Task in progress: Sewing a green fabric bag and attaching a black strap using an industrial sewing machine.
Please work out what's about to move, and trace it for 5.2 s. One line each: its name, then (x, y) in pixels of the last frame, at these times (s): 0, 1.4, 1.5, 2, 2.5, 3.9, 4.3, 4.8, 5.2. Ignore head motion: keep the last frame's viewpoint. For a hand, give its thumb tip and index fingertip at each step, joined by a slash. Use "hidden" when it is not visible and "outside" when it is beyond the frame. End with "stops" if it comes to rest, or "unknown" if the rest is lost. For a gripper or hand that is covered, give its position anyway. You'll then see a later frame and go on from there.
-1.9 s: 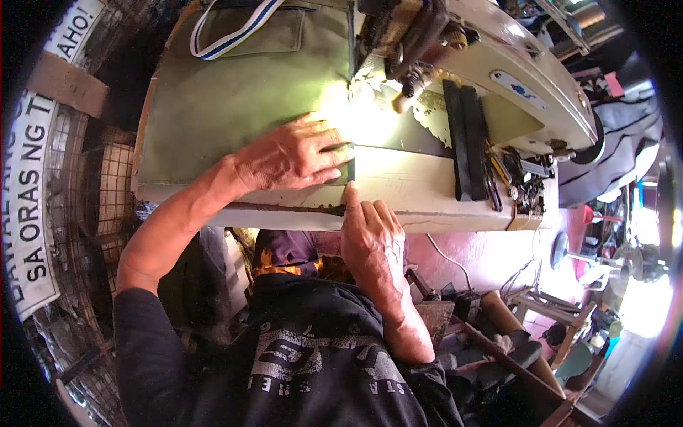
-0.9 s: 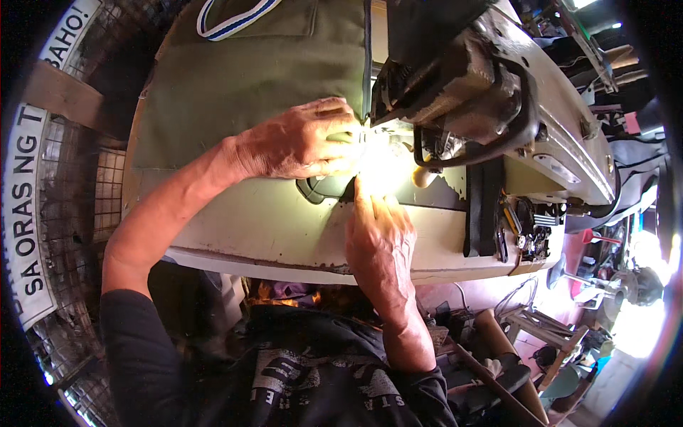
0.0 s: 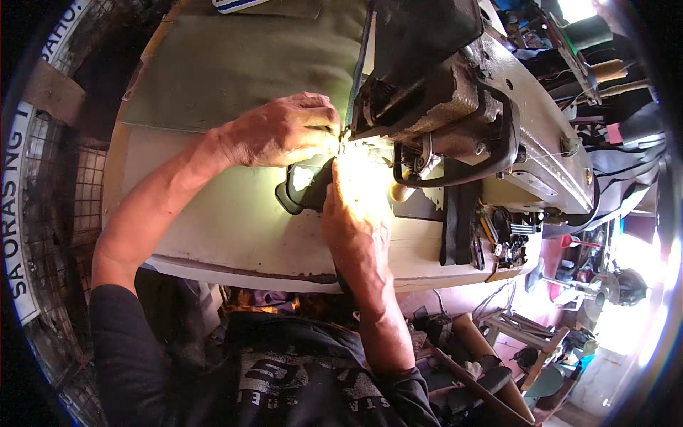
green fabric bag with striped handle: (251, 59) (251, 58) (249, 56) (234, 79) (192, 150) (202, 214) (209, 214) (217, 216) (220, 226)
black binding strap: (341, 160) (350, 227) (350, 227) (350, 227) (349, 184) (342, 177) (332, 193) stops
left hand: (318, 154)/(332, 143) (322, 142)/(348, 128) (320, 133)/(347, 118) (227, 94)/(229, 60) (242, 271)/(251, 224) (291, 240)/(323, 205) (300, 249)/(323, 217) (319, 183)/(333, 167) (322, 186)/(336, 166)
right hand: (336, 194)/(341, 167) (584, 213)/(587, 207) (574, 217)/(583, 218) (547, 234)/(557, 230) (363, 179)/(355, 154) (350, 194)/(352, 187) (343, 187)/(344, 176) (337, 196)/(339, 186) (344, 203)/(341, 190)

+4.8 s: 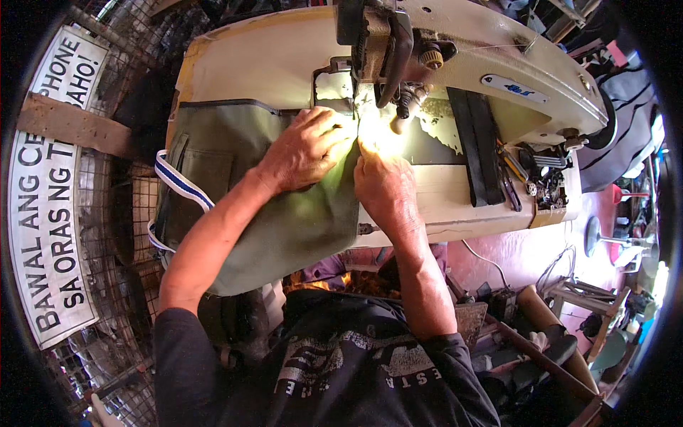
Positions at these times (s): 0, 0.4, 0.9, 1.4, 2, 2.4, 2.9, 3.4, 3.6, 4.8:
black binding strap: (356, 155) (357, 158) (357, 155) (352, 156) (347, 151) (343, 156) (353, 147) (374, 177) (377, 180) (365, 175)
left hand: (343, 149)/(352, 134) (347, 154)/(356, 135) (351, 154)/(359, 128) (340, 150)/(352, 133) (335, 143)/(351, 128) (336, 145)/(349, 129) (338, 143)/(349, 127) (349, 265)/(366, 234) (342, 256)/(359, 233) (346, 177)/(359, 157)
right hand: (362, 159)/(363, 151) (369, 164)/(366, 155) (368, 166)/(364, 151) (359, 170)/(358, 153) (352, 171)/(354, 152) (353, 173)/(352, 157) (362, 161)/(360, 142) (387, 206)/(395, 185) (390, 207)/(392, 191) (371, 220)/(372, 201)

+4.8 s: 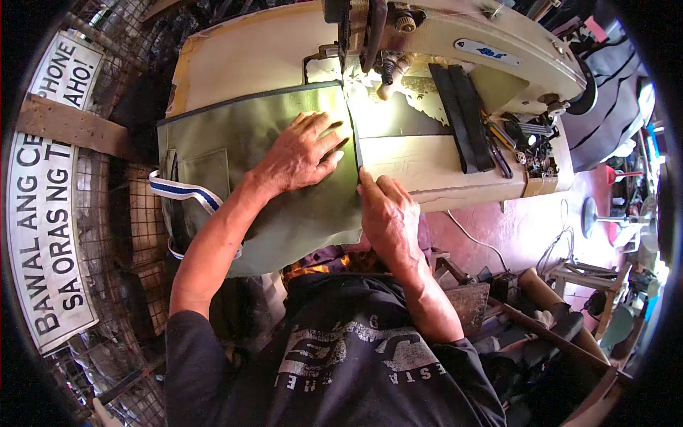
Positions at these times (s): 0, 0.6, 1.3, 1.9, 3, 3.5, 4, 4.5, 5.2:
green fabric bag with striped handle: (261, 176) (263, 179) (265, 175) (264, 158) (263, 146) (262, 137) (265, 143) (263, 144) (262, 135)
black binding strap: (357, 152) (358, 155) (358, 155) (354, 132) (349, 119) (359, 134) (365, 173) (361, 171) (357, 165)
left hand: (339, 153)/(351, 133) (334, 152)/(360, 128) (337, 151)/(354, 134) (333, 125)/(345, 114) (336, 122)/(343, 110) (342, 189)/(348, 146) (329, 213)/(349, 182) (339, 222)/(353, 192) (339, 167)/(359, 134)
right hand: (367, 192)/(366, 174) (368, 198)/(366, 172) (371, 200)/(361, 170) (361, 167)/(354, 145) (360, 138)/(351, 115) (367, 155)/(368, 134) (376, 190)/(377, 173) (368, 193)/(369, 174) (363, 211)/(366, 179)

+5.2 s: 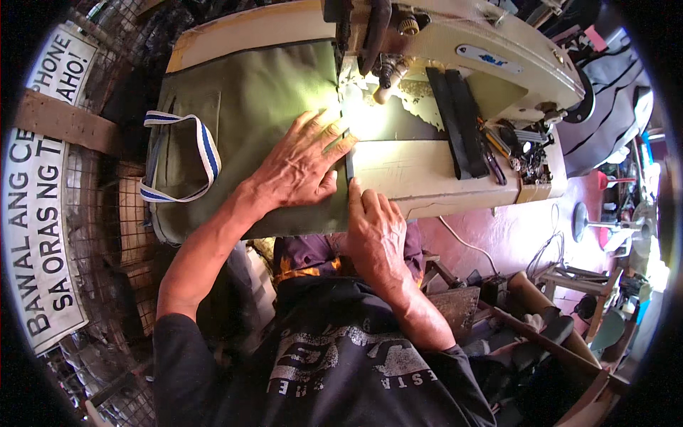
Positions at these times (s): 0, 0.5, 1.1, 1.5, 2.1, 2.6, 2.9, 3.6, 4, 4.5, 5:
green fabric bag with striped handle: (254, 137) (251, 141) (251, 120) (249, 111) (251, 116) (253, 120) (254, 120) (252, 115) (248, 110) (246, 80) (251, 64)
black binding strap: (350, 169) (352, 169) (349, 146) (346, 141) (353, 191) (355, 190) (353, 182) (351, 168) (354, 163) (345, 136) (343, 117)
left hand: (331, 170)/(352, 137) (335, 170)/(351, 137) (336, 144)/(348, 117) (336, 151)/(347, 125) (341, 163)/(355, 135) (340, 167)/(357, 144) (338, 168)/(356, 150) (335, 170)/(348, 149) (333, 166)/(350, 145) (326, 128)/(337, 112) (322, 111)/(329, 102)
right hand: (355, 216)/(358, 183) (358, 222)/(360, 184) (357, 190)/(352, 161) (355, 179)/(347, 148) (359, 209)/(369, 176) (360, 210)/(362, 179) (359, 211)/(360, 179) (357, 215)/(354, 178) (357, 211)/(354, 173) (351, 165)/(346, 128) (349, 151)/(346, 114)

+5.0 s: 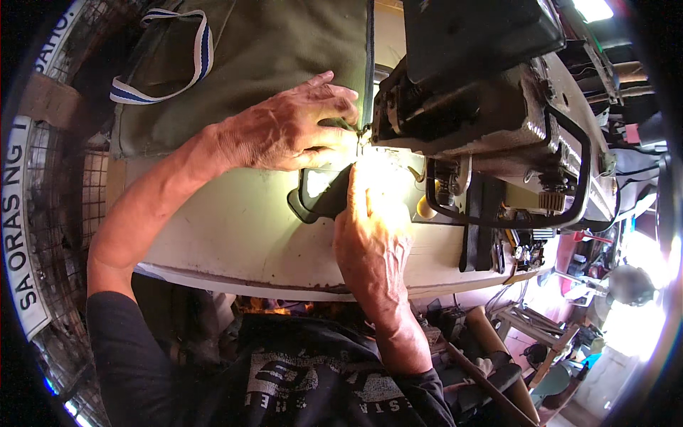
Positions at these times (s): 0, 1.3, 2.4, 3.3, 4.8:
green fabric bag with striped handle: (251, 64) (244, 56) (236, 122) (220, 185) (198, 191)
black binding strap: (355, 165) (355, 239) (353, 164) (358, 181) (369, 272)
left hand: (332, 155)/(345, 143) (328, 172)/(354, 162) (285, 186)/(315, 164) (338, 209)/(338, 197) (341, 145)/(344, 138)
right hand: (353, 213)/(362, 167) (616, 195)/(613, 185) (357, 194)/(362, 156) (358, 192)/(371, 178) (359, 196)/(359, 158)

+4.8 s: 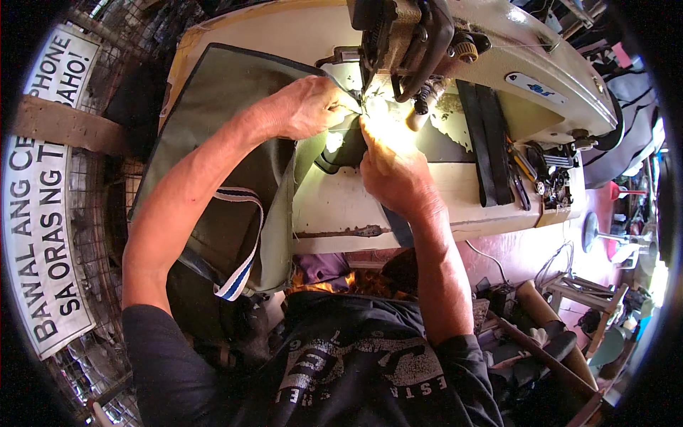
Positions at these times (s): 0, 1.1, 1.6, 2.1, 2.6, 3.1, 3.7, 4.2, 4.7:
green fabric bag with striped handle: (235, 171) (244, 167) (275, 193) (282, 193) (284, 200) (275, 190) (275, 193) (270, 196) (271, 190)
black binding strap: (395, 222) (378, 218) (399, 228) (398, 229) (406, 224) (378, 171) (382, 177) (375, 175) (371, 169)
left hand: (347, 113)/(349, 110) (333, 154)/(352, 138) (342, 136)/(351, 118) (339, 130)/(353, 117) (341, 138)/(354, 117) (336, 137)/(357, 117) (350, 211)/(363, 157) (351, 214)/(366, 164) (346, 199)/(365, 168)
right hand: (370, 151)/(363, 120) (357, 159)/(362, 134) (377, 158)/(365, 135) (374, 157)/(365, 138) (380, 151)/(367, 126) (383, 185)/(388, 155) (394, 189)/(395, 178) (382, 196)/(383, 182) (375, 202)/(375, 186)

